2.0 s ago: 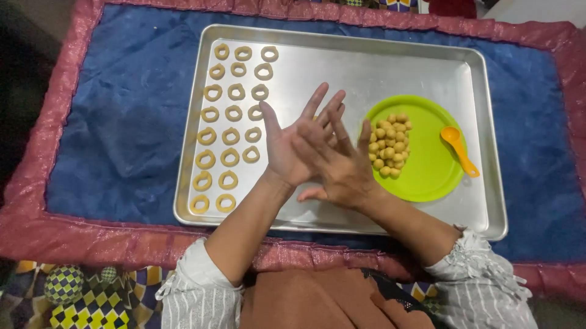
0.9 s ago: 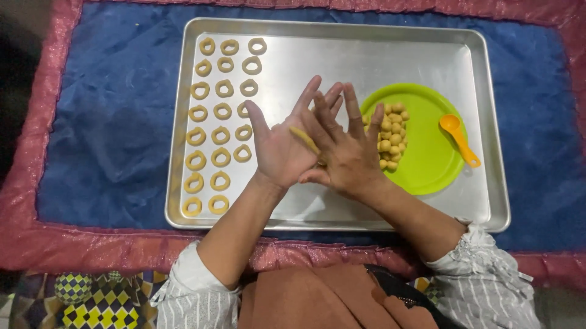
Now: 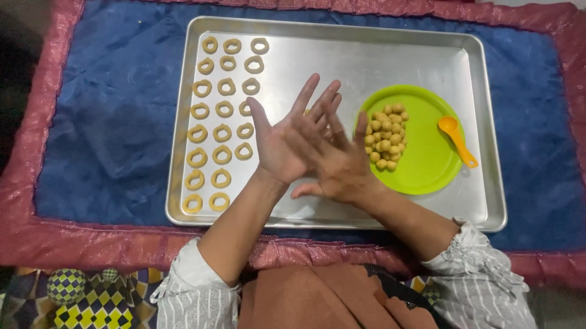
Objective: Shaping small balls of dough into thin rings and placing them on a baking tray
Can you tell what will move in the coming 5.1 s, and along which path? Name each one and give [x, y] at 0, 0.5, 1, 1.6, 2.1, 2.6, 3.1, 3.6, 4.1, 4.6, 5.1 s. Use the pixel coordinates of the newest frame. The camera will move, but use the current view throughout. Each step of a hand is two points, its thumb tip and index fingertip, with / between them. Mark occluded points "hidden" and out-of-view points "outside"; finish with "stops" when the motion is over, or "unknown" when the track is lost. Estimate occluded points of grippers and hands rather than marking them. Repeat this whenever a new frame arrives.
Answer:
yellow dough piece: [295, 137] [288, 137] hidden hidden [332, 110] [330, 114] [331, 119] [292, 120] [248, 164] [247, 166] [243, 165]
left hand: [243, 102]/[313, 76] [245, 101]/[317, 77] [246, 101]/[317, 77] [271, 102]/[341, 89] [334, 118]/[333, 110] [315, 111]/[305, 102] [323, 122]/[322, 115] [290, 121]/[291, 111] [241, 165]/[240, 157] [240, 165]/[239, 158] [267, 113]/[261, 101]
right hand: [290, 198]/[286, 129] [290, 199]/[287, 126] [286, 214]/[273, 150] [301, 149]/[301, 122] [337, 127]/[333, 97] [341, 123]/[339, 106] [331, 116]/[337, 104] [292, 118]/[295, 111] [248, 160]/[252, 154] [254, 158]/[255, 156] [327, 138]/[326, 130]

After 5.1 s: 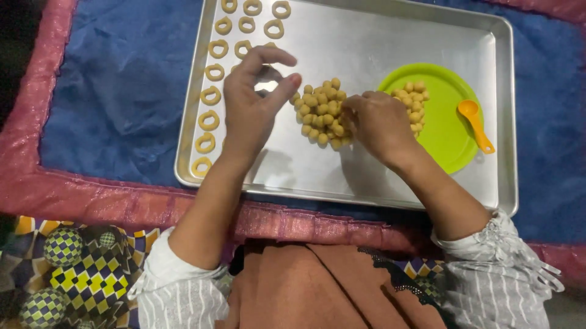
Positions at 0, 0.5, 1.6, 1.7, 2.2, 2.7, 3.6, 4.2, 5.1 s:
yellow dough piece: hidden [320, 101] [323, 96] [323, 98] [322, 106] [321, 114] [330, 102] [322, 99] hidden
left hand: [298, 80]/[293, 66] [278, 48]/[334, 22] [268, 57]/[346, 28] [266, 56]/[336, 28] [266, 61]/[345, 37] [264, 59]/[345, 36] [269, 57]/[354, 38] [269, 54]/[347, 38] [269, 58]/[346, 36]
right hand: [350, 117]/[349, 108] [309, 142]/[311, 102] [311, 153]/[321, 73] [307, 176]/[301, 107] [312, 166]/[319, 86] [343, 170]/[328, 77] [325, 139]/[339, 52] [311, 150]/[313, 81] [303, 173]/[299, 102]

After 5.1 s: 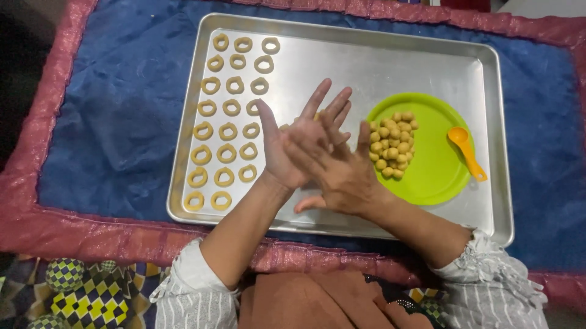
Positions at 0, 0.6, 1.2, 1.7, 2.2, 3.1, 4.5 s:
yellow dough piece: hidden hidden hidden [311, 151] [322, 140] [344, 118] [334, 129]
left hand: [253, 103]/[326, 81] [253, 103]/[329, 85] [258, 103]/[328, 84] [260, 101]/[336, 86] [258, 101]/[331, 85] [342, 128]/[341, 119] [335, 131]/[334, 122]
right hand: [290, 211]/[283, 143] [296, 187]/[303, 114] [294, 216]/[284, 147] [302, 176]/[319, 105] [290, 215]/[281, 150] [346, 125]/[342, 98] [339, 125]/[340, 116]

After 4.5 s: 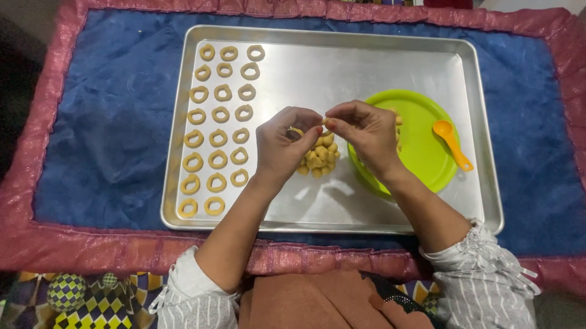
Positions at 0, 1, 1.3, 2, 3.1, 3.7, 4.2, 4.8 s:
yellow dough piece: [316, 125] [240, 189] [243, 189] [229, 190] stops
left hand: [321, 128]/[320, 119] [237, 192]/[235, 181] [238, 192]/[237, 181] [249, 113]/[243, 100] [224, 83]/[282, 43] [244, 91]/[305, 60] [249, 91]/[316, 64] [247, 89]/[314, 61]
right hand: [325, 122]/[327, 114] [245, 184]/[248, 180] [248, 184]/[250, 180] [314, 134]/[313, 127] [282, 203]/[277, 131] [285, 197]/[281, 130] [288, 177]/[299, 107] [287, 202]/[285, 131]

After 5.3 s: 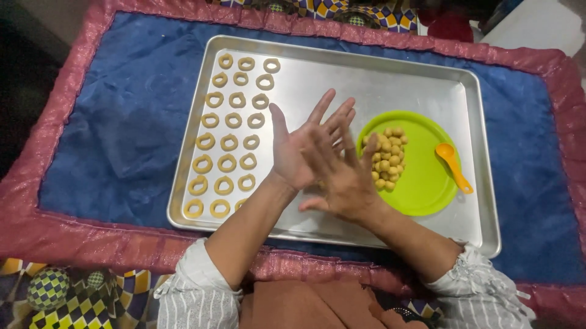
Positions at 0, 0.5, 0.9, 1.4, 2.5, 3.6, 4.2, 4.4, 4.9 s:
yellow dough piece: hidden [319, 143] [308, 140] hidden [318, 153] hidden hidden [348, 126] [336, 130]
left hand: [262, 108]/[331, 90] [262, 106]/[331, 89] [259, 106]/[328, 90] [264, 106]/[330, 92] [264, 106]/[337, 91] [268, 108]/[336, 91] [345, 130]/[353, 141] [348, 135]/[350, 133] [329, 119]/[323, 106]
right hand: [297, 212]/[301, 145] [307, 174]/[323, 110] [298, 191]/[308, 127] [296, 212]/[293, 149] [306, 186]/[318, 120] [294, 221]/[292, 154] [341, 136]/[341, 129] [359, 128]/[351, 108] [351, 139]/[354, 127]

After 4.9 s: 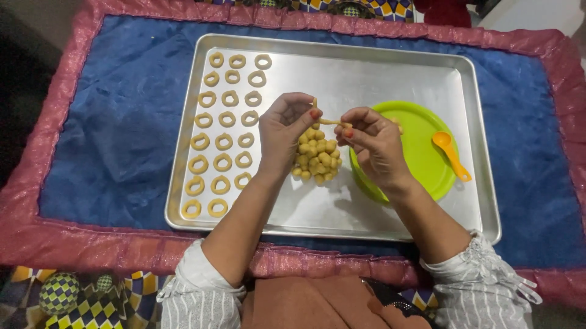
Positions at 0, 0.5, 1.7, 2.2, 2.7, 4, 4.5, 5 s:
yellow dough piece: [328, 121] [334, 128] [293, 46] [290, 52] stops
left hand: [320, 110]/[314, 97] [333, 124]/[329, 115] [283, 46]/[286, 31] [283, 49]/[284, 36] [266, 42]/[276, 32] [272, 45]/[283, 40] [296, 32]/[295, 34] [289, 33]/[294, 29]
right hand: [344, 129]/[347, 117] [342, 121]/[348, 108] [299, 42]/[299, 39] [296, 46]/[296, 45] [302, 47]/[300, 42] [330, 119]/[330, 113] [341, 127]/[338, 119] [353, 117]/[347, 108]

